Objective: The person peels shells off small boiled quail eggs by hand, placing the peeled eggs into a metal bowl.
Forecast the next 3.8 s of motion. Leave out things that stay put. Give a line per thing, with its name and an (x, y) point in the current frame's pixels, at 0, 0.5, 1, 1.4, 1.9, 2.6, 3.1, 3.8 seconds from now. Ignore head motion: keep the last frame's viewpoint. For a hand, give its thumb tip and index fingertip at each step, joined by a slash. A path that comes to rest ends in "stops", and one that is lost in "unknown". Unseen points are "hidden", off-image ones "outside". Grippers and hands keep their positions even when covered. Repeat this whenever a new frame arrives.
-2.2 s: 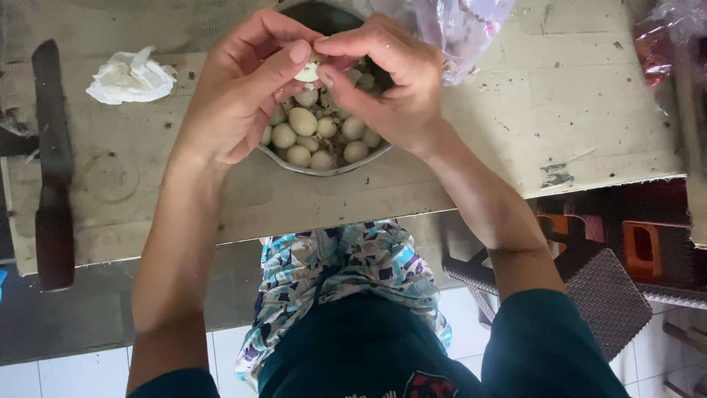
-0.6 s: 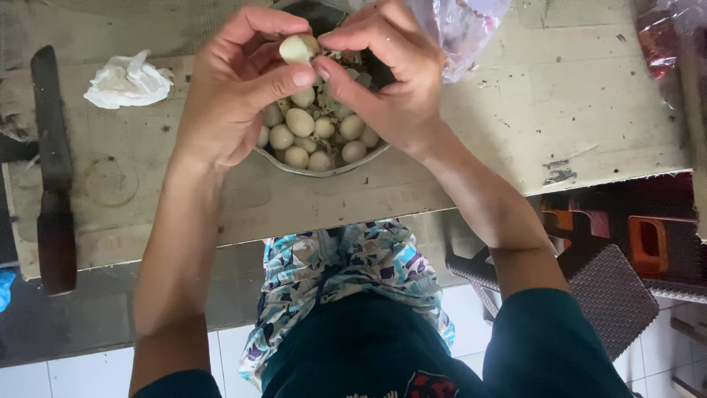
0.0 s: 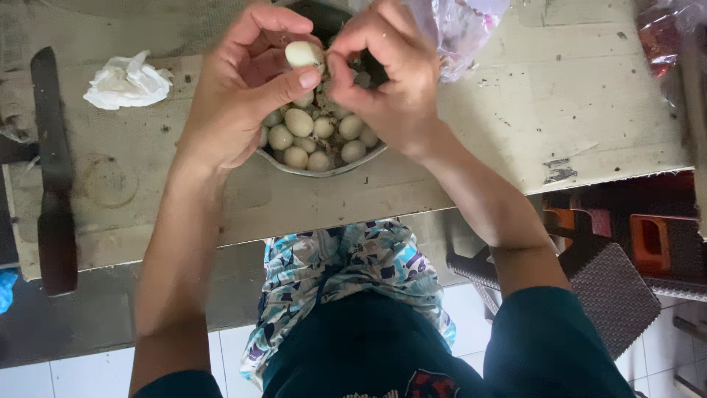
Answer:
small boiled quail egg: (305, 55) (299, 52) (300, 60) (303, 64) (310, 51) (310, 68) (333, 60) (456, 52)
left hand: (316, 75)/(304, 32) (312, 75)/(297, 26) (318, 84)/(294, 40) (323, 87)/(297, 37) (300, 67)/(297, 12) (315, 89)/(304, 48) (343, 71)/(335, 38) (462, 64)/(466, 34)
right hand: (334, 52)/(338, 61) (317, 62)/(320, 46) (312, 64)/(320, 56) (320, 57)/(322, 53) (342, 44)/(341, 54) (342, 38)/(343, 49) (349, 56)/(364, 68) (455, 75)/(472, 95)

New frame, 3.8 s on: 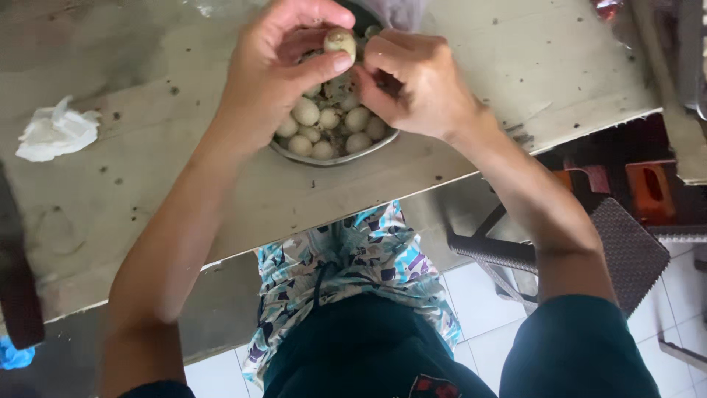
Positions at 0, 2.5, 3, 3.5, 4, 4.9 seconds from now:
small boiled quail egg: (340, 44) (393, 16) (403, 19) (407, 20) (404, 8) (407, 22)
left hand: (349, 56)/(345, 24) (398, 37)/outside (413, 53)/outside (414, 42)/outside (410, 37)/outside (404, 43)/outside
right hand: (359, 66)/(380, 83) outside (416, 33)/(418, 1) (418, 19)/(415, 12) (408, 35)/outside (430, 23)/(423, 20)

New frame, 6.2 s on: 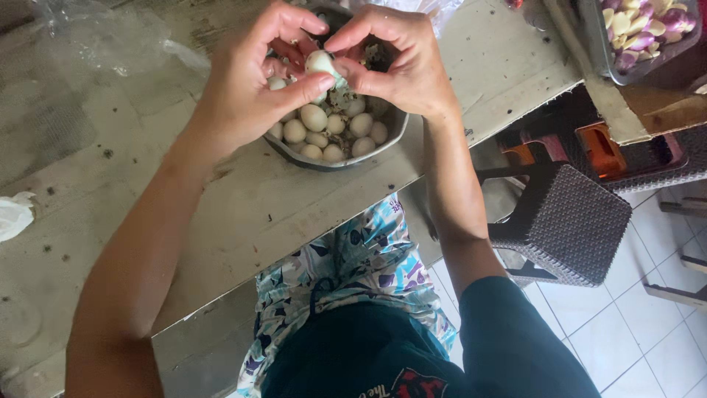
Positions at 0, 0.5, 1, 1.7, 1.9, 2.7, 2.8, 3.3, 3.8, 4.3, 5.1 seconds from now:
small boiled quail egg: (320, 65) (315, 66) (298, 69) (311, 66) (295, 71) hidden hidden hidden hidden hidden hidden
pale blue eggshell piece: (340, 80) (339, 60) (338, 69) (338, 69) (338, 69) hidden hidden hidden hidden hidden hidden
left hand: (329, 77)/(322, 35) (305, 80)/(328, 17) (293, 65)/(324, 38) (321, 93)/(324, 53) (290, 38)/(292, 28) (283, 25)/(305, 30) (284, 28)/(304, 34) (286, 35)/(303, 33) (294, 39)/(310, 36) (336, 88)/(326, 90) (355, 168)/(342, 143)
right hand: (333, 58)/(331, 47) (354, 41)/(340, 33) (376, 100)/(370, 95) (373, 117)/(379, 99) unknown

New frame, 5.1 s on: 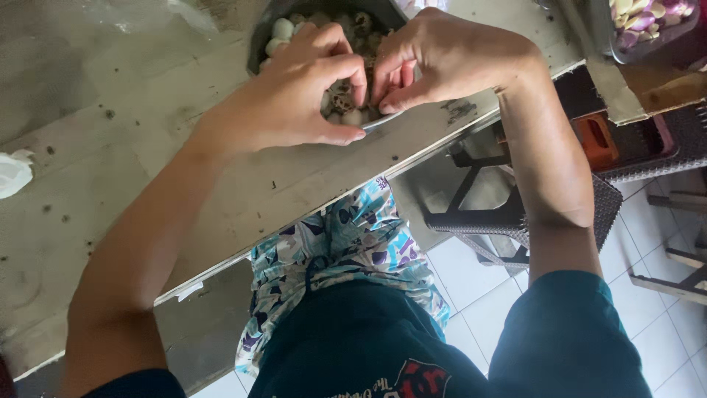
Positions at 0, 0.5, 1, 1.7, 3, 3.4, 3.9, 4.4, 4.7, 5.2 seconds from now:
speckled quail egg: hidden hidden (338, 11) (324, 16) (320, 22) (330, 18) (334, 39) (336, 28) (330, 36) (331, 41)
left hand: (359, 135)/(348, 107) (358, 136)/(352, 95) (339, 29)/outside (330, 36)/(325, 2) (309, 6)/(337, 10) (330, 28)/(330, 8) (338, 40)/(333, 34) (332, 29)/(340, 14) (331, 19)/(327, 21) (332, 29)/(326, 24)
right hand: (388, 117)/(375, 104) (389, 117)/(379, 107) outside (341, 26)/(348, 32) (360, 31)/(363, 16) (339, 34)/(341, 2) (351, 27)/(344, 24) (342, 44)/(343, 0) (340, 42)/(338, 12) (346, 38)/(349, 30)

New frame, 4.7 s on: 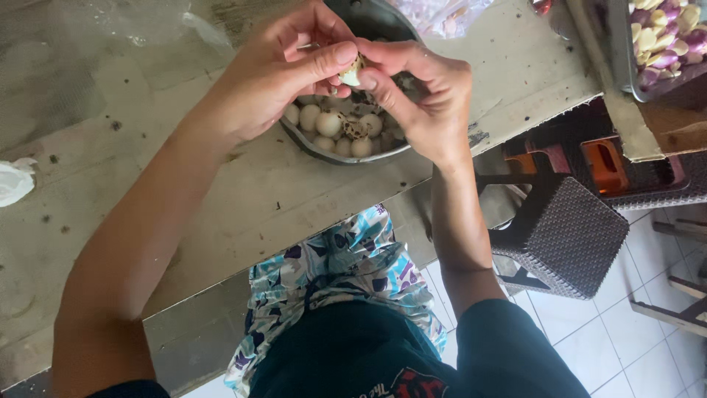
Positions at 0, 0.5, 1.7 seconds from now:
right hand: (361, 76)/(362, 46) (368, 72)/(372, 64) (381, 62)/(376, 59)

